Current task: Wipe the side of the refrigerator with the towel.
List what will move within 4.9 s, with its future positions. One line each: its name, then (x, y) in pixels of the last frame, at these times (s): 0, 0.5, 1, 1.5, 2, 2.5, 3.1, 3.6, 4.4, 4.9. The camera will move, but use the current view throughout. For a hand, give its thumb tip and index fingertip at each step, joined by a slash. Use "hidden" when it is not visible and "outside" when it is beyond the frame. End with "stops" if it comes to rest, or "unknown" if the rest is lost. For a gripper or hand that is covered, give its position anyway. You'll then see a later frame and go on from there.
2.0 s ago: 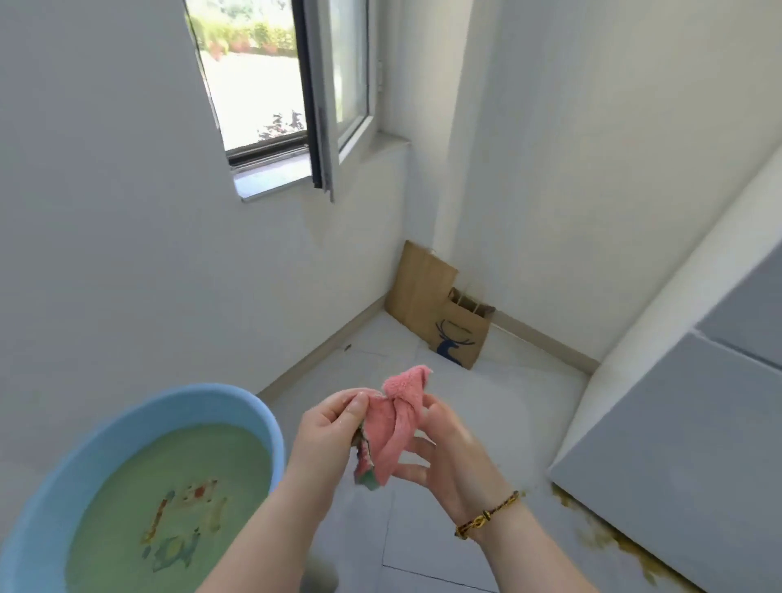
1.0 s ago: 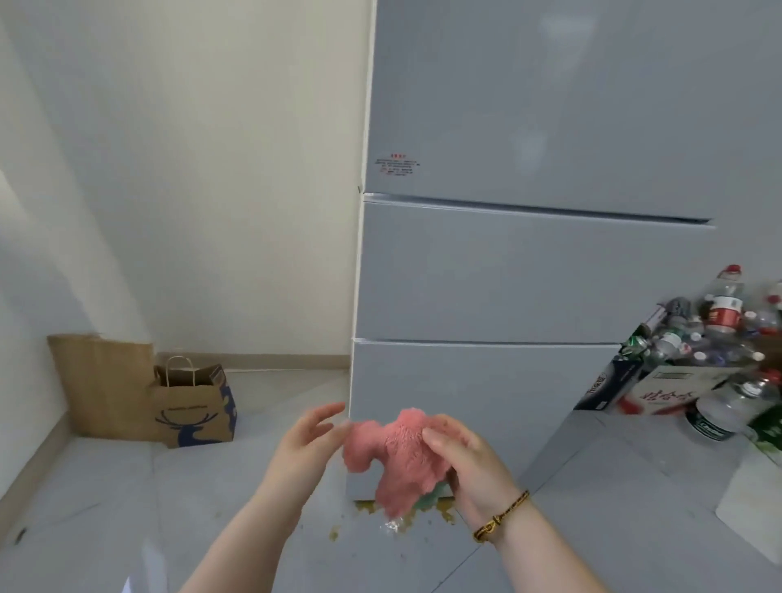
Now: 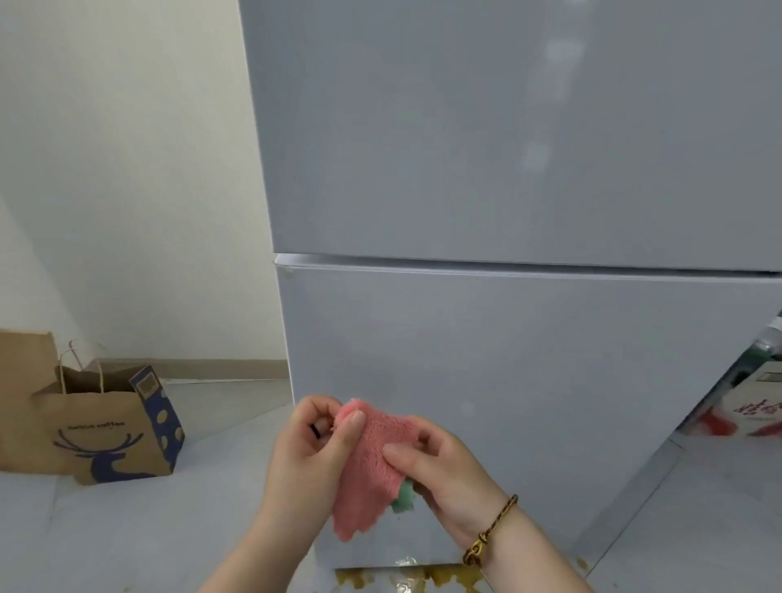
pink and green towel: (369, 465) (473, 360) (397, 346) (332, 322) (316, 275) (305, 272) (321, 375) (335, 385) (424, 303) (424, 407)
left hand: (355, 406)/(349, 423) (290, 343)/(287, 316) (283, 322)/(297, 321) (286, 321)/(295, 323) (288, 323)/(300, 328) (286, 323)/(297, 328) (261, 288)/(280, 286) (275, 280)/(286, 294) (279, 311)/(269, 286) (378, 384)/(368, 339)
right hand: (376, 458)/(367, 434) (460, 341)/(483, 358) (403, 351)/(386, 325) (320, 331)/(302, 310) (305, 271)/(292, 255) (291, 267)/(279, 239) (311, 377)/(286, 369) (327, 393)/(312, 395) (408, 310)/(407, 298) (418, 410)/(405, 407)

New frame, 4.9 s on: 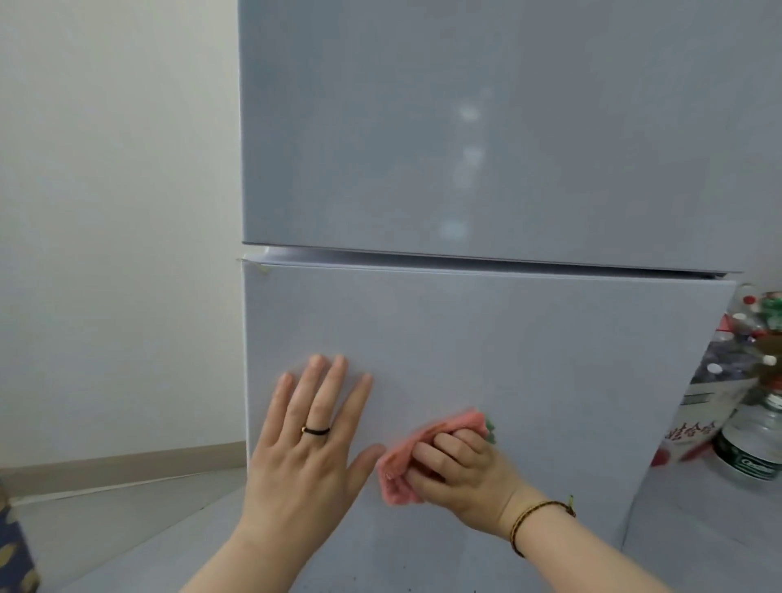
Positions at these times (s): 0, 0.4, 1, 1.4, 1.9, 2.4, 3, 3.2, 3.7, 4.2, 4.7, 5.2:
pink and green towel: (428, 452) (575, 317) (616, 324) (392, 307) (373, 324) (618, 313) (612, 301) (497, 432) (519, 464) (638, 387) (691, 314) (603, 523)
left hand: (379, 421)/(357, 366) (398, 434)/(376, 381) (440, 447)/(408, 400) (412, 468)/(396, 410) (397, 469)/(386, 411) (444, 463)/(375, 415) (455, 470)/(384, 414) (457, 480)/(376, 416) (481, 492)/(459, 436) (505, 487)/(457, 433) (500, 482)/(467, 433) (475, 512)/(458, 460)
right hand: (421, 458)/(403, 457) (578, 318)/(588, 296) (624, 324)/(633, 301) (390, 317)/(367, 289) (373, 338)/(350, 304) (624, 327)/(636, 298) (623, 308)/(635, 278) (487, 437)/(475, 431) (512, 474)/(496, 461) (627, 403)/(634, 375) (690, 332)/(700, 303) (615, 511)/(625, 506)

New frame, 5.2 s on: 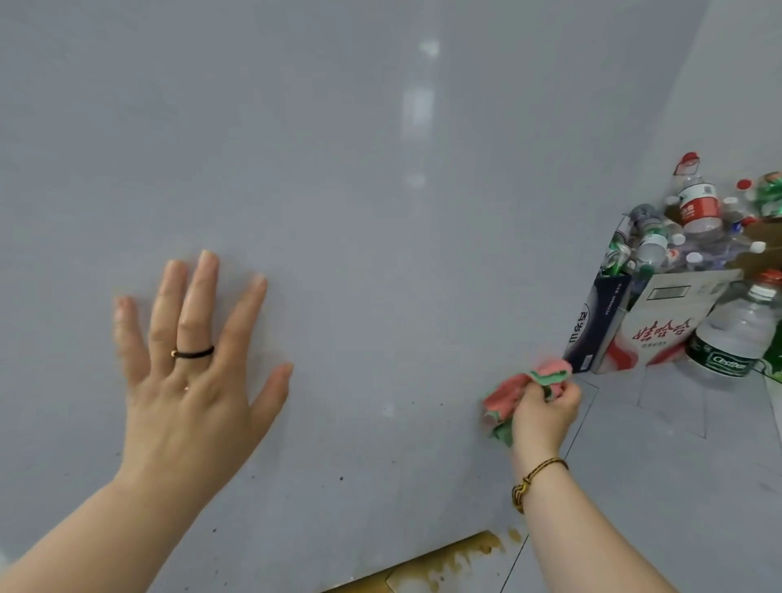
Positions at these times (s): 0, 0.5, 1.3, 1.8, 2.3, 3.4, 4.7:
pink and green towel: (519, 395) (426, 464) (466, 514) (518, 455) (455, 529) (376, 407) (303, 372)
left hand: (281, 354)/(245, 275) (275, 417)/(251, 346) (314, 472)/(307, 401) (324, 469)/(316, 400) (322, 470)/(317, 404) (245, 488)/(228, 410) (5, 558)/outside
right hand: (536, 380)/(547, 372) (425, 485)/(410, 455) (473, 490)/(473, 493) (530, 439)/(526, 424) (468, 507)/(453, 517) (348, 438)/(354, 396) (287, 410)/(272, 366)

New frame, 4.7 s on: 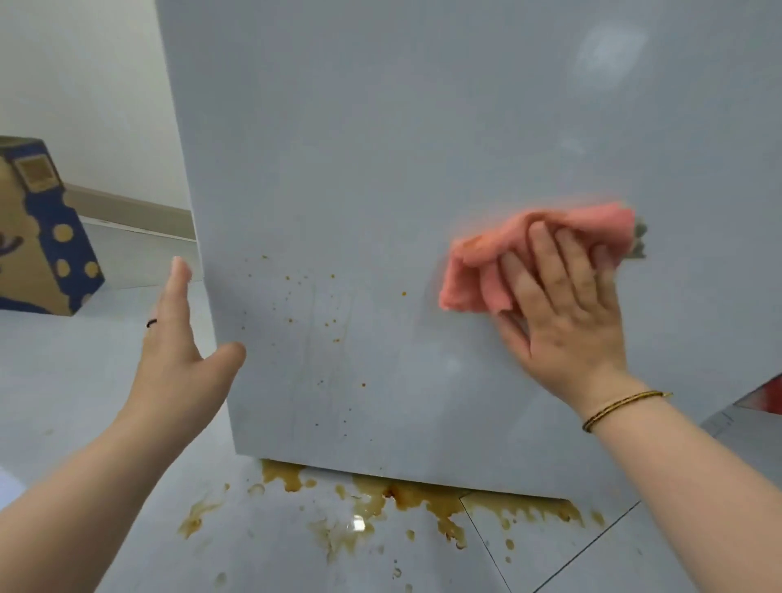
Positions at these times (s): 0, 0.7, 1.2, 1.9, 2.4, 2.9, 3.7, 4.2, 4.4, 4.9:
pink and green towel: (535, 254) (455, 201) (324, 238) (345, 229) (327, 444) (319, 460) (416, 456) (437, 415) (466, 423) (430, 414)
left hand: (235, 329)/(181, 243) (212, 353)/(208, 253) (196, 338)/(189, 246) (174, 316)/(205, 249) (190, 330)/(204, 260) (195, 342)/(206, 262) (229, 370)/(213, 269) (264, 403)/(273, 314) (270, 409)/(282, 321) (273, 412)/(283, 327)
right hand: (495, 292)/(504, 237) (400, 249)/(435, 172) (291, 284)/(293, 221) (314, 276)/(302, 215) (349, 479)/(320, 435) (330, 502)/(293, 476) (446, 469)/(398, 452) (457, 436)/(413, 412) (480, 443)/(436, 415) (409, 455)/(422, 400)

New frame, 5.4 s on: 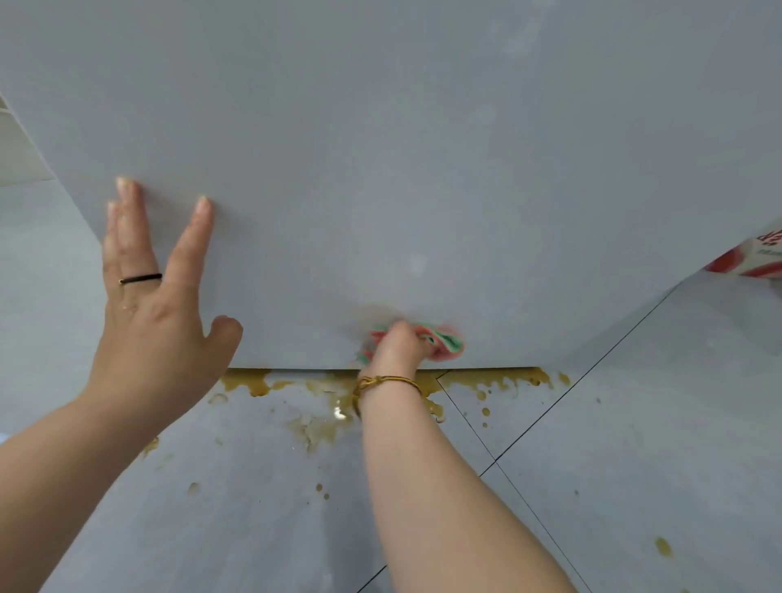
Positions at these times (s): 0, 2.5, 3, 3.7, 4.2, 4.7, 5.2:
pink and green towel: (415, 344) (396, 356) (391, 168) (229, 277) (257, 195) (97, 41) (262, 320)
left hand: (217, 315)/(202, 197) (204, 327)/(204, 215) (109, 284)/(51, 186) (79, 313)/(74, 219) (82, 284)/(72, 185) (63, 288)/(54, 181) (98, 318)/(88, 216)
right hand: (392, 325)/(420, 318) (372, 355)/(405, 340) (304, 242)/(308, 164) (224, 253)/(204, 244) (254, 112)/(248, 98) (100, 103)/outside (277, 339)/(235, 320)

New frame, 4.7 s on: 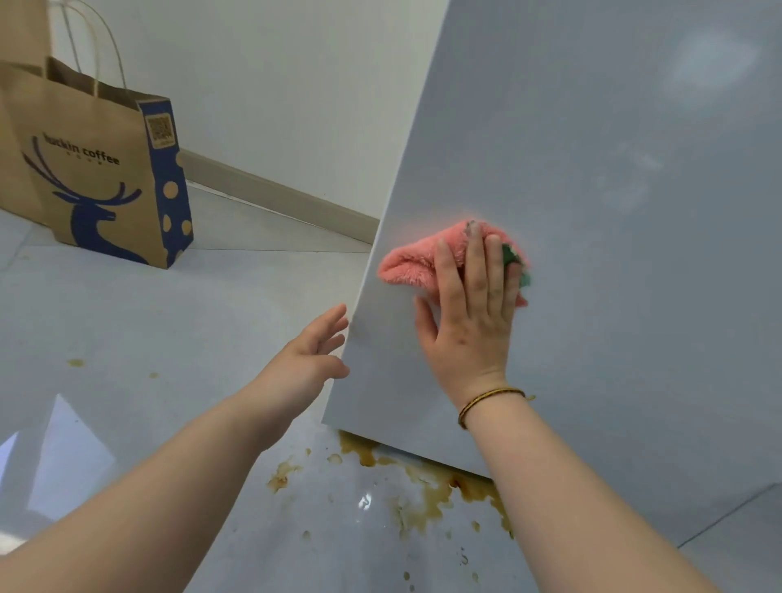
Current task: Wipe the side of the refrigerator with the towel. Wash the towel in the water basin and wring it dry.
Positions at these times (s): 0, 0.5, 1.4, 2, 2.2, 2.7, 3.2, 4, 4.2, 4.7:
pink and green towel: (450, 260) (410, 406) (642, 501) (463, 464) (421, 461) (350, 347) hidden hidden hidden hidden
left hand: (342, 364)/(350, 297) (350, 387)/(357, 319) (414, 457)/(438, 400) (346, 478)/(391, 416) (380, 421)/(394, 404) (315, 315)/(325, 308) unknown
right hand: (425, 279)/(442, 230) (420, 426)/(388, 400) (611, 495)/(617, 481) (454, 469)/(439, 468) (415, 496)/(405, 439) (343, 289)/(311, 313) unknown

